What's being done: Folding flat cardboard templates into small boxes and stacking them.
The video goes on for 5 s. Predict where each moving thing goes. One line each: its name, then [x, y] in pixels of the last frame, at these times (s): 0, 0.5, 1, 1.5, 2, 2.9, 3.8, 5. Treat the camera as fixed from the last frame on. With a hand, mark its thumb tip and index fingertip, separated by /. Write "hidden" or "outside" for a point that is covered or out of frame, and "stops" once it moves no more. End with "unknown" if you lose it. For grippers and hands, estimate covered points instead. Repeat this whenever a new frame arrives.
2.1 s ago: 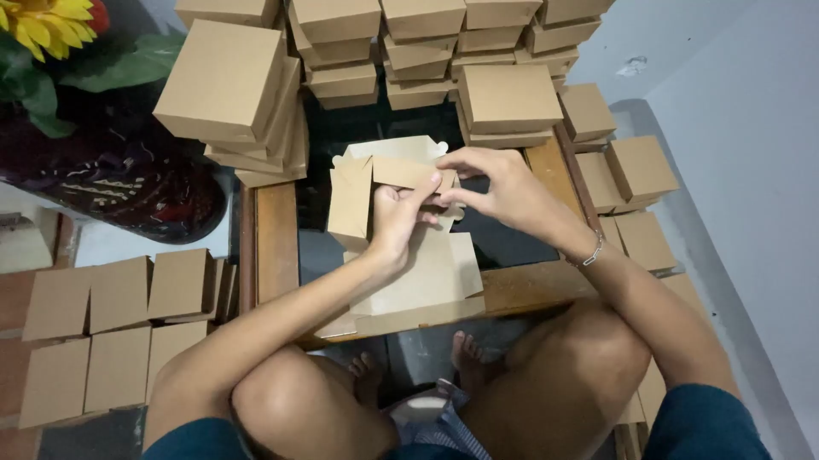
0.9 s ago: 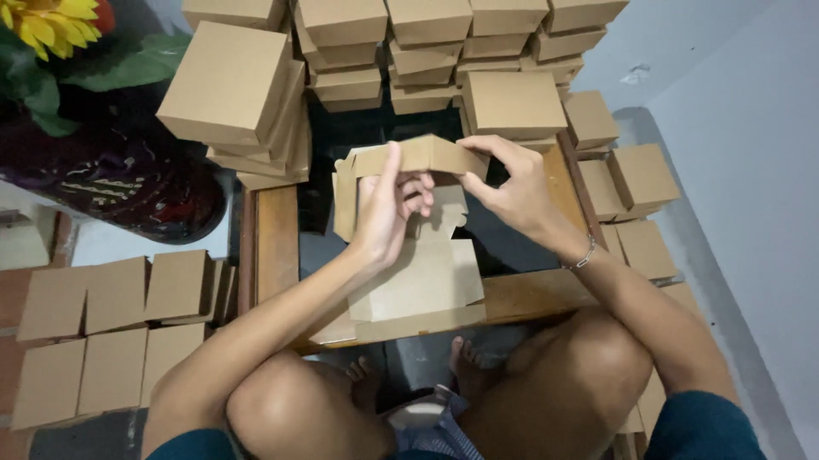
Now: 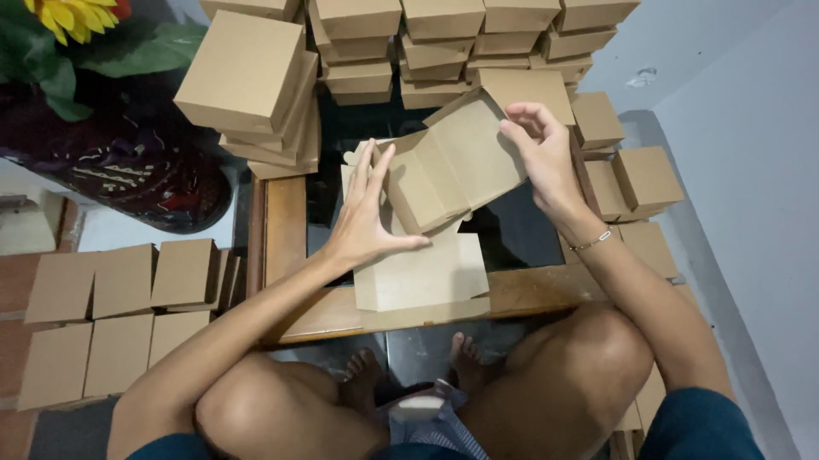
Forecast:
small brown cardboard box: [450, 166] [432, 177] [418, 182] [414, 183] [415, 188] [408, 190] [433, 198] [438, 191]
left hand: [429, 246]/[393, 141] [432, 236]/[392, 138] [437, 233]/[401, 144] [432, 224]/[401, 150] [431, 232]/[411, 175] [420, 234]/[404, 181] [440, 239]/[433, 179] [451, 231]/[445, 196]
right hand: [503, 120]/[510, 106] [460, 165]/[458, 153] [439, 216]/[431, 187] [436, 222]/[428, 185] [435, 231]/[430, 202] [430, 229]/[424, 202] [460, 265]/[432, 141] [463, 251]/[449, 136]

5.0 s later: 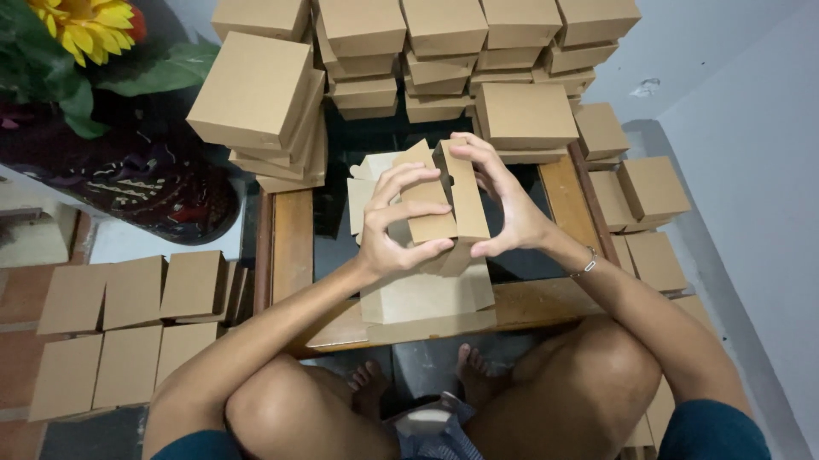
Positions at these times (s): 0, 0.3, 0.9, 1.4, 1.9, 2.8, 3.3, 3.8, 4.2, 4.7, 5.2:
small brown cardboard box: [442, 202] [441, 202] [434, 213] [433, 213] [432, 215] [434, 187] [435, 178] [432, 177] [431, 182] [436, 176] [429, 184]
left hand: [455, 242]/[449, 207] [452, 243]/[447, 206] [408, 170]/[403, 156] [411, 172]/[407, 158] [412, 165]/[414, 155] [438, 219]/[382, 139] [423, 205]/[400, 158] [433, 200]/[407, 173] [429, 205]/[420, 171] [449, 210]/[425, 161] [417, 206]/[419, 169]
right hand: [467, 261]/[452, 148] [467, 260]/[452, 146] [457, 275]/[438, 160] [456, 274]/[436, 159] [456, 276]/[433, 162] [453, 220]/[459, 142] [461, 194]/[468, 145] [443, 189]/[445, 142] [425, 209]/[423, 170] [462, 188]/[479, 133] [430, 204]/[430, 162]

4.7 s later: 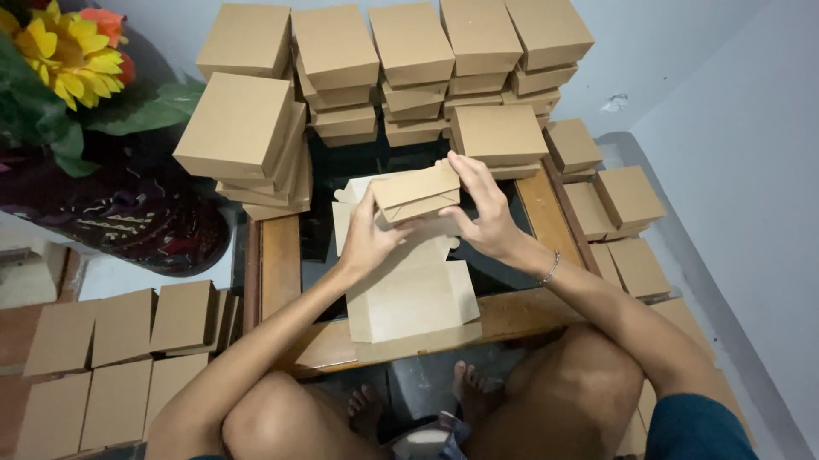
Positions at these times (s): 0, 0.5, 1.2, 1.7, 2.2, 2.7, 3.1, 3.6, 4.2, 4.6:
small brown cardboard box: [416, 195] [411, 203] [422, 185] [409, 209] [434, 200] [412, 195] [410, 220] [430, 184] [516, 118] [524, 115]
left hand: [431, 227]/[405, 183] [401, 225]/[400, 190] [408, 213]/[384, 176] [411, 236]/[406, 191] [424, 239]/[410, 193] [409, 240]/[389, 192] [409, 257]/[381, 198] [433, 225]/[403, 156] [501, 137]/[464, 102] [485, 114]/[466, 132]
right hand: [441, 206]/[452, 154] [412, 223]/[409, 183] [446, 191]/[468, 137] [408, 229]/[426, 168] [439, 210]/[465, 145] [429, 234]/[441, 161] [439, 258]/[435, 202] [468, 218]/[473, 176] [543, 152]/[566, 115] [541, 146]/[590, 107]

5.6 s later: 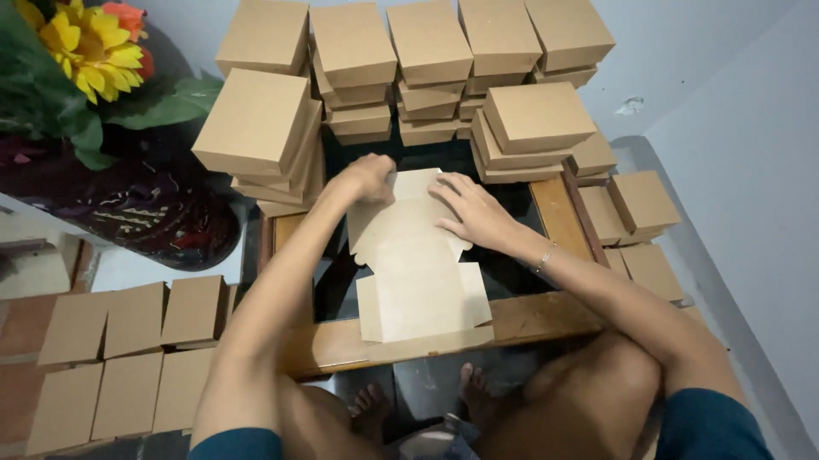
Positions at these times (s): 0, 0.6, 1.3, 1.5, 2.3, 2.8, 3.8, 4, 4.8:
flat cardboard box template: [416, 256] [412, 239] [409, 242] stops
left hand: [388, 204]/[394, 177] [384, 178]/[400, 157] [395, 179]/[399, 156] [396, 178]/[398, 157] [396, 181]/[392, 160] [384, 180]/[389, 164] [368, 179]/[376, 175] [373, 176]/[377, 179] [394, 202]/[386, 203]
right hand: [436, 223]/[427, 189] [416, 189]/[415, 160] [415, 185]/[413, 158] [415, 184]/[411, 158] [415, 185]/[416, 157] [420, 182]/[418, 156] [428, 175]/[427, 177] [427, 175]/[428, 181] [421, 196]/[426, 187]

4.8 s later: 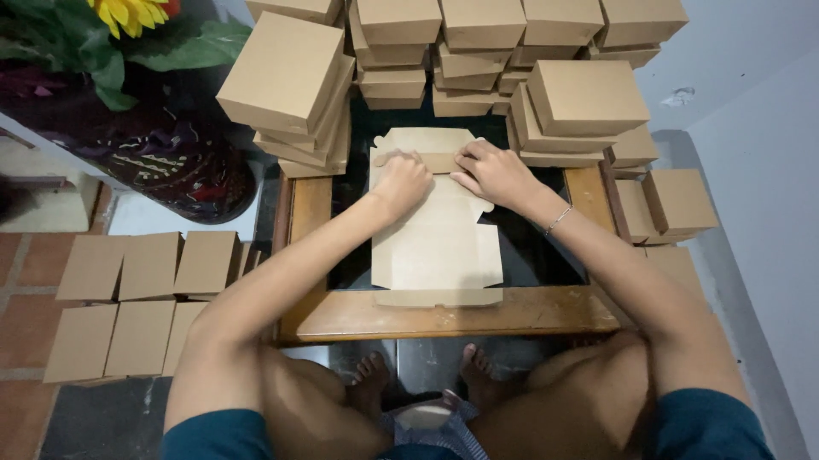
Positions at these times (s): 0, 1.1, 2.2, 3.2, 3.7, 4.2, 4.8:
left hand: [422, 178]/[413, 179] [488, 235]/[484, 192] [486, 239]/[483, 206] [493, 248]/[497, 213] [493, 253]/[497, 215] [493, 253]/[497, 216] [517, 287]/[533, 239]
right hand: [452, 175]/[459, 165] [444, 164]/[441, 162] [435, 162]/[425, 162] [453, 158]/[452, 161] [459, 154]/[454, 154] [470, 162]/[453, 152] [479, 134]/[478, 135]

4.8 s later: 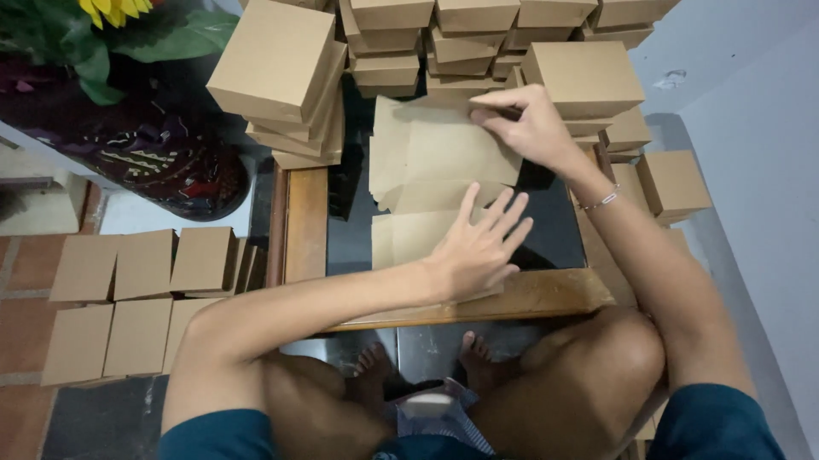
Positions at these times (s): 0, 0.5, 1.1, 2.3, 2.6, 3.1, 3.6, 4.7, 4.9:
flat cardboard box template: [442, 198] [432, 181] [432, 203] [433, 201] [433, 201] [422, 211] [427, 206] stops
left hand: [516, 269]/[530, 221] [499, 236]/[500, 193] [476, 222]/[470, 186] [437, 191]/[440, 171] [439, 193]/[444, 168] [423, 189]/[430, 168] [434, 167]/[441, 162] [471, 236]/[479, 208] [470, 235]/[478, 209]
right hand: [474, 115]/[473, 116] [485, 105]/[456, 92] [463, 178]/[448, 174] [466, 188]/[462, 168] [462, 189]/[460, 159] [450, 199]/[451, 168] [463, 165]/[464, 165] [454, 162]/[457, 163] [445, 164]/[448, 163]

